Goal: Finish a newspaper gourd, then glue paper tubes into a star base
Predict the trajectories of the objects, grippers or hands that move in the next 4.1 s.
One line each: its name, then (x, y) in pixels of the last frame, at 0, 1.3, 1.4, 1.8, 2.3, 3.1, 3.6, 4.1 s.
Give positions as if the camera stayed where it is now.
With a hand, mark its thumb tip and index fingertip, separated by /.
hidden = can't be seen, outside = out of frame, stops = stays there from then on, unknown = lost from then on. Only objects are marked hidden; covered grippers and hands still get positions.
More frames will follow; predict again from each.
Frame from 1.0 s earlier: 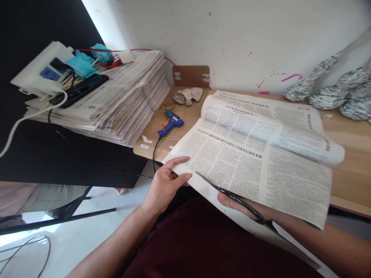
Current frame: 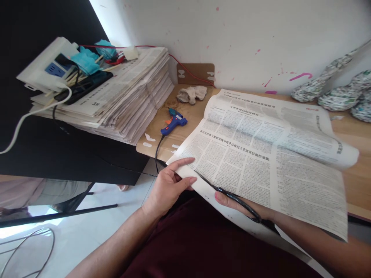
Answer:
black scissors: (231, 196) (228, 198) (228, 197) (222, 192) (221, 191) (220, 194) (217, 189) (211, 186)
narrow newspaper strip: (245, 222) (242, 224) (242, 224) (239, 220) (237, 220) (236, 220) (232, 218) (228, 215)
left hand: (196, 178)/(192, 160) (195, 175)/(191, 159) (192, 173)/(187, 158) (192, 175)/(188, 159) (192, 176)/(187, 158) (192, 178)/(187, 157) (193, 179)/(186, 156) (193, 181)/(184, 154)
right hand: (215, 199)/(201, 175) (212, 202)/(198, 173) (212, 200)/(200, 173) (208, 195)/(194, 170) (206, 195)/(197, 169) (205, 197)/(194, 172) (203, 193)/(193, 168) (197, 189)/(189, 163)

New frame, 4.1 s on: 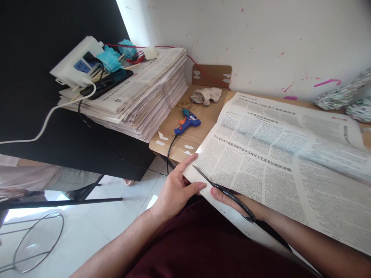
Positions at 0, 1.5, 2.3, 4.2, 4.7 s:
black scissors: (225, 192) (220, 193) (217, 190) outside outside
newspaper sheet: (288, 162) (283, 160) (283, 160) (265, 165) (278, 145)
narrow newspaper strip: (243, 224) (236, 220) (234, 218) hidden hidden
left hand: (207, 184)/(197, 155) (195, 173)/(194, 166) (195, 175)/(195, 166) unknown
right hand: (210, 193)/(202, 166) (204, 197)/(196, 168) (201, 194)/(194, 168) outside unknown

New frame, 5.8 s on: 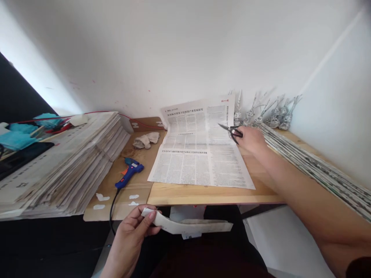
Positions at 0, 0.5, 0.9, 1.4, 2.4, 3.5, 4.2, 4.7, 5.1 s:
black scissors: (231, 131) (218, 167) (206, 200) (230, 246) (240, 227) (227, 225) (248, 230) (264, 254) (256, 251)
narrow newspaper strip: (184, 228) (180, 210) (192, 211) (187, 220) (199, 210) (193, 196) (201, 186) (204, 166) (204, 167)
left hand: (159, 211)/(156, 210) (161, 191)/(158, 188) (156, 175)/(151, 171) (146, 169)/(141, 165) (192, 190)/(192, 185) (186, 169)/(188, 167) (210, 190)/(211, 196) (209, 167)/(212, 171) (209, 169)/(212, 173)
right hand: (234, 137)/(236, 136) (210, 183)/(214, 174) (197, 218)/(203, 204) (227, 258)/(236, 249) (235, 244)/(233, 244) (216, 247)/(224, 232) (237, 239)/(241, 243) (269, 272)/(256, 277) (258, 264)/(248, 272)

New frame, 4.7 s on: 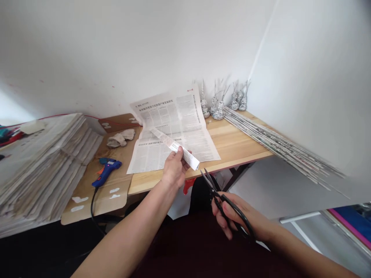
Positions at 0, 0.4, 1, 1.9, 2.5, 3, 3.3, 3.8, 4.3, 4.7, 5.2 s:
black scissors: (218, 196) (214, 197) (213, 193) (215, 192) (217, 199) (215, 198) (216, 200) (223, 202) stops
narrow newspaper strip: (176, 148) (175, 149) (178, 156) (178, 157) (181, 157) (180, 162) (180, 162) (185, 163) stops
left hand: (180, 148)/(183, 151) (181, 150)/(183, 153) (185, 157)/(187, 161) (201, 176)/(196, 169) (193, 167)/(194, 170) (194, 175)/(195, 176) (194, 175)/(196, 175) (188, 170)/(191, 169) (188, 171)/(190, 169) (186, 168)/(187, 167) (185, 165)/(186, 166)
right hand: (218, 203)/(216, 214) (213, 203)/(211, 213) (214, 191)/(204, 208) (222, 186)/(210, 211) (217, 189)/(213, 216) (218, 186)/(212, 218) (214, 193)/(217, 222) (221, 196)/(225, 224) (221, 196)/(227, 225) (222, 196)/(226, 225) (221, 197)/(222, 223)

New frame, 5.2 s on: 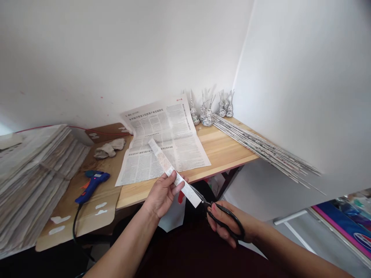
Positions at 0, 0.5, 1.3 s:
right hand: (211, 203)/(214, 230) (207, 198)/(205, 228) (207, 202)/(212, 230)

